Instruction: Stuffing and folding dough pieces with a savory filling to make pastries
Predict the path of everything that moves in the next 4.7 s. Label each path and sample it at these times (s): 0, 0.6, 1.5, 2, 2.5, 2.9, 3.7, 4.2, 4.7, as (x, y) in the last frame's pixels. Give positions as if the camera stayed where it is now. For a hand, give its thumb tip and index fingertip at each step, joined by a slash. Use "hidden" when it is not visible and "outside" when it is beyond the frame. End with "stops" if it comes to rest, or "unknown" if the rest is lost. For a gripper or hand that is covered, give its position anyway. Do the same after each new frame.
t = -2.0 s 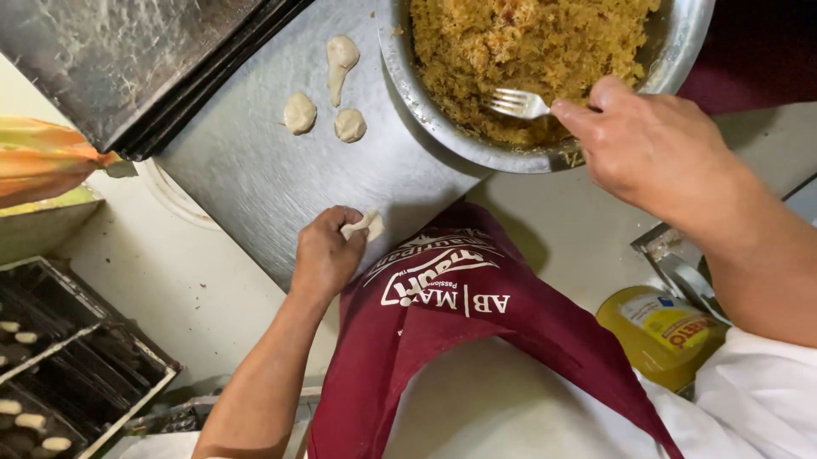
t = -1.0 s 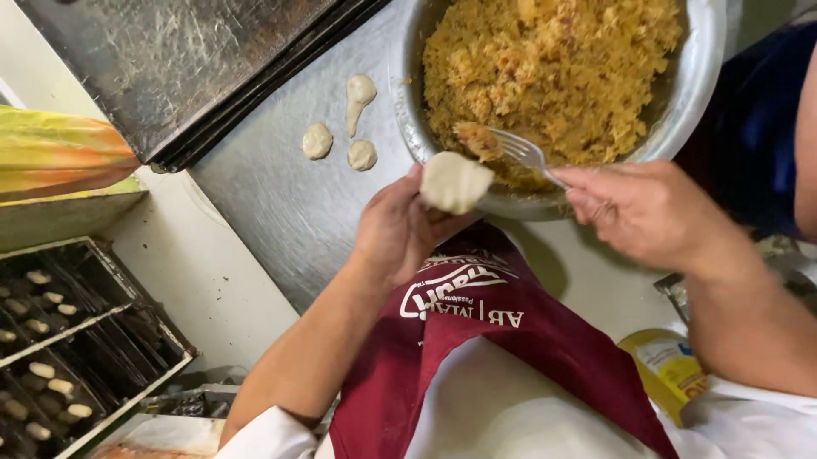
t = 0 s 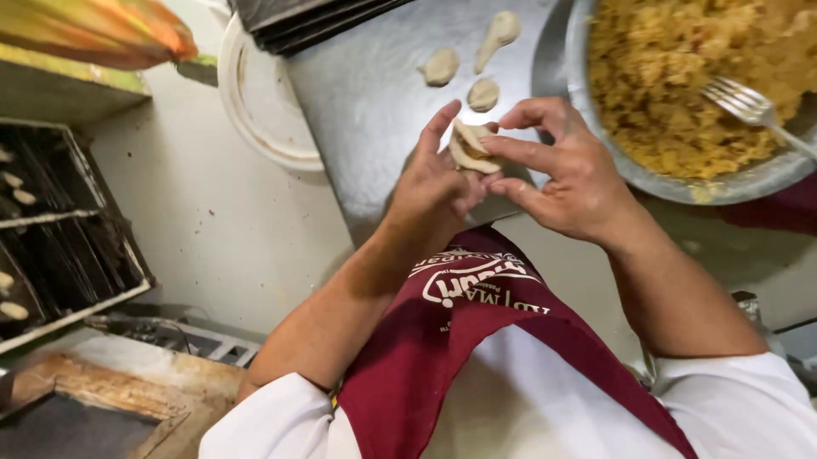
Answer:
metal fork: (753, 108) (753, 108) (753, 108) (753, 108) (753, 108) (753, 108) (753, 108) (738, 112) (708, 125)
dough piece: (475, 147) (466, 182) (450, 123) (437, 77) hidden hidden hidden hidden hidden
dough piece: (439, 66) (439, 66) (439, 66) (439, 66) (439, 66) (429, 105) (432, 154) (447, 164) (414, 178)
left hand: (478, 188)/(456, 108) (457, 177)/(461, 179) (361, 152)/(337, 118) (359, 153)/(372, 143) (363, 130)/(366, 120) (361, 129)/(368, 114) (441, 216)/(450, 174) (434, 164)/(431, 154) (415, 182)/(419, 173)
right hand: (496, 176)/(488, 143) (476, 186)/(465, 175) (392, 143)/(386, 135) (434, 88)/(436, 68) unknown

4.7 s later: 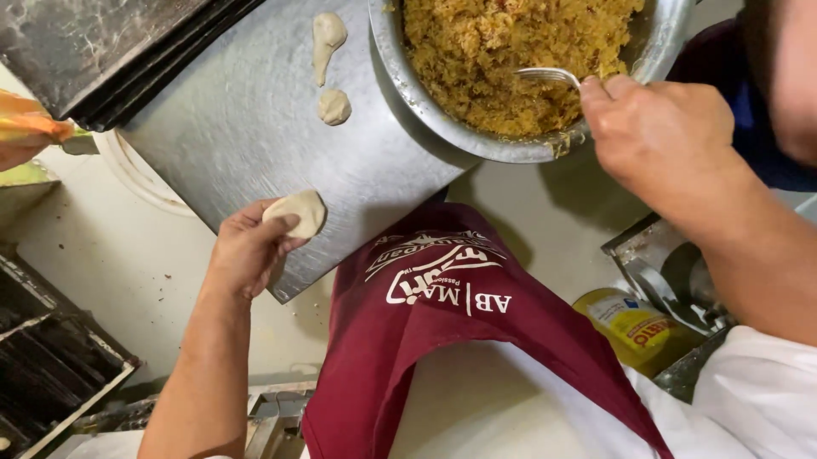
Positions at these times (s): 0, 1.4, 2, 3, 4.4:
metal fork: (557, 75) (648, 58) (544, 68) stops
dough piece: (297, 213) (452, 115) (325, 190) (314, 206) hidden
left hand: (293, 220)/(296, 209) (441, 133)/(451, 85) (328, 206)/(313, 177) (268, 219)/(231, 195) (144, 268)/(128, 255)
right hand: (628, 122)/(613, 93) (525, 87)/(510, 63) (335, 187)/(326, 178) (289, 180)/(258, 171) (340, 126)/(327, 104)

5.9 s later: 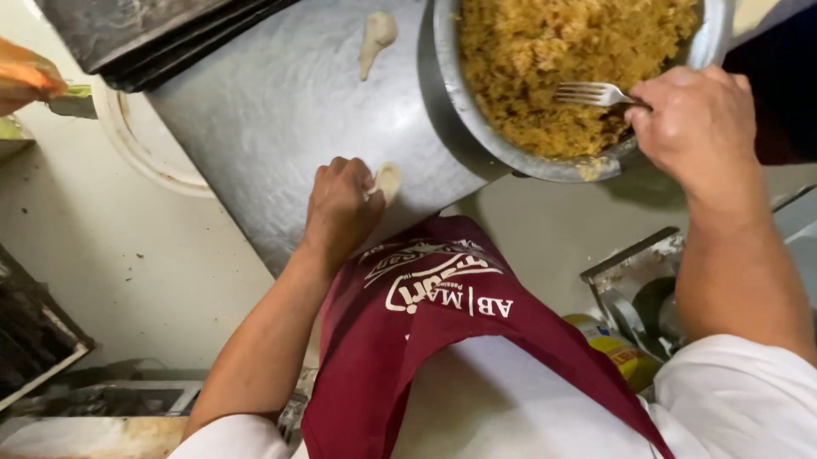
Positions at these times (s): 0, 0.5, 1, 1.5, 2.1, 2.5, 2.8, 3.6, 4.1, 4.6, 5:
metal fork: (600, 94) (564, 115) (568, 130) (578, 92) (585, 87) stops
dough piece: (386, 182) (376, 179) (373, 177) (524, 94) (388, 141) (351, 179) (360, 183) (312, 119) (273, 67) outside outside
dough piece: (377, 36) (377, 36) (377, 36) (377, 36) (377, 36) (377, 36) (377, 36) (377, 36) (377, 36) (375, 24) (370, 152)
left hand: (373, 191)/(361, 184) (375, 188)/(372, 186) (376, 170)/(379, 157) (527, 80)/(530, 69) (401, 159)/(379, 105) (351, 185)/(338, 164) (332, 186)/(336, 183) (201, 210)/(146, 179) (119, 179)/(95, 158) (129, 191)/(103, 172) (321, 193)/(313, 165)
right hand: (628, 104)/(635, 85) (621, 141)/(605, 148) (615, 146)/(596, 130) (656, 105)/(645, 95) (423, 162)/(412, 135) (363, 172)/(349, 172) (361, 180)/(343, 147) (258, 152)/(249, 149) (236, 79)/(219, 48) (330, 33)/(325, 18) (355, 144)/(370, 137)

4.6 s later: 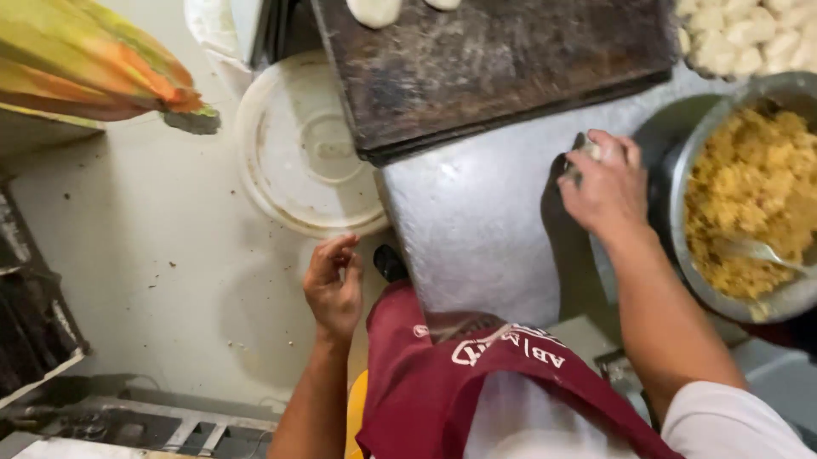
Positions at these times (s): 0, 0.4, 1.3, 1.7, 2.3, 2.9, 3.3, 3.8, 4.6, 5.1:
metal fork: (756, 251) (756, 251) (756, 251) (737, 235) (712, 246) (787, 249) (800, 232) (782, 230) stops
dough piece: (586, 152) (544, 249) (559, 254) (556, 251) (567, 282) (730, 271) (778, 240) (682, 250) (562, 253) (552, 246)
left hand: (360, 249)/(355, 232) (526, 285)/(540, 264) (583, 305)/(566, 252) (559, 253)/(559, 217) (584, 272)/(570, 276) (743, 264)/(733, 259) (787, 230)/(782, 224) (677, 269)/(658, 222) (558, 253)/(559, 260) (546, 249)/(555, 226)
right hand: (568, 158)/(569, 146) (560, 248)/(570, 243) (712, 283)/(689, 275) (787, 258)/(783, 246) (769, 265)/(768, 283) outside outside (729, 292)/(737, 263) (568, 257)/(568, 250) (556, 252)/(557, 216)

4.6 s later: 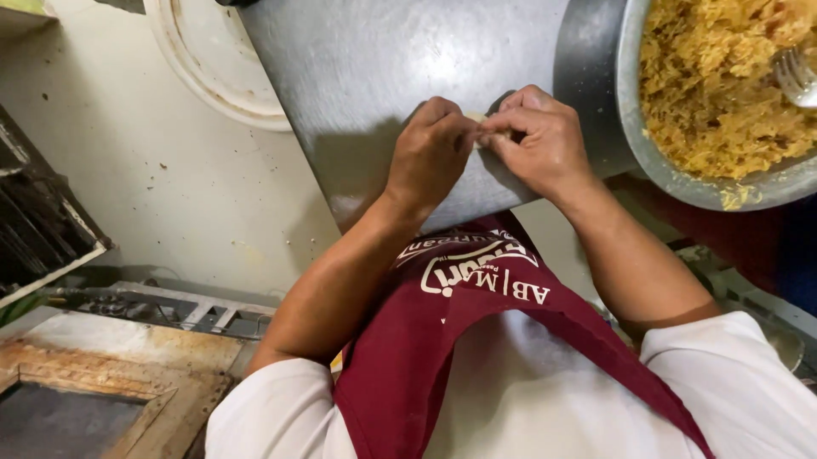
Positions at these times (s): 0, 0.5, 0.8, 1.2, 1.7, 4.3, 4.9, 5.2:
dough piece: (479, 129) (463, 120) (465, 130) (458, 132) (442, 133) (442, 133) hidden hidden
dough piece: hidden hidden hidden hidden hidden hidden (478, 191) (467, 205)
elongated dough piece: hidden hidden hidden hidden hidden outside (363, 72) (363, 72)
left hand: (469, 128)/(467, 137) (460, 125)/(449, 86) (466, 151)/(448, 89) (451, 131)/(444, 134) (380, 149)/(382, 137) outside (447, 202)/(460, 176) (484, 242)/(497, 211)
right hand: (486, 135)/(483, 124) (478, 130)/(465, 76) (503, 107)/(483, 84) (483, 121)/(460, 111) (480, 9)/outside outside (579, 161)/(575, 147) (464, 178)/(450, 167)

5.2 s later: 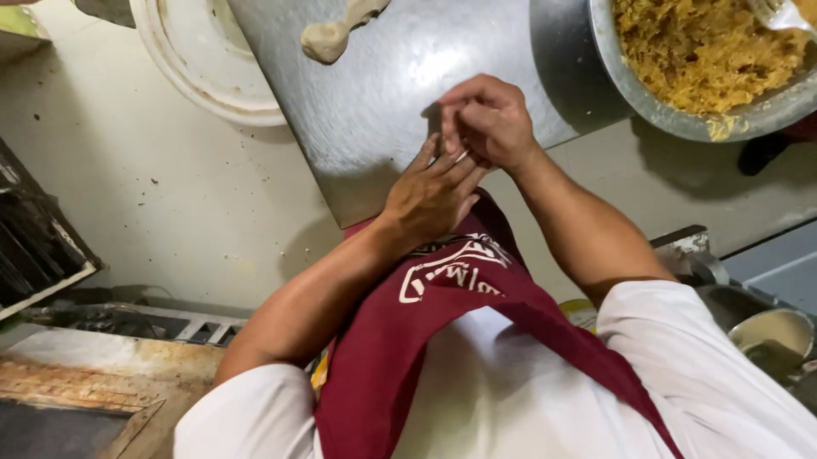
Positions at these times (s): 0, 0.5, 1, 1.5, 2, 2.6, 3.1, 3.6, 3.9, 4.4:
metal fork: (781, 14) (781, 14) (756, 60) (644, 118) (675, 68) (720, 98) stops
dough piece: (460, 153) (491, 132) (512, 137) (416, 117) (688, 44) (674, 64) (491, 93) (492, 105) (474, 106) (445, 121)
left hand: (480, 199)/(492, 164) (506, 180)/(478, 119) (493, 145)/(489, 138) (418, 95)/(423, 113) (664, 29)/(679, 8) (647, 66)/(644, 28) (484, 125)/(489, 58) (470, 106)/(468, 122) (468, 110)/(470, 65) (336, 118)/(325, 71)
right hand: (455, 112)/(440, 104) (752, 106)/(724, 76) outside (747, 147)/(730, 158) outside (744, 17)/(720, 24) (520, 100)/(516, 79) (510, 113)/(511, 60) (491, 106)/(478, 60) (410, 62)/(397, 49)

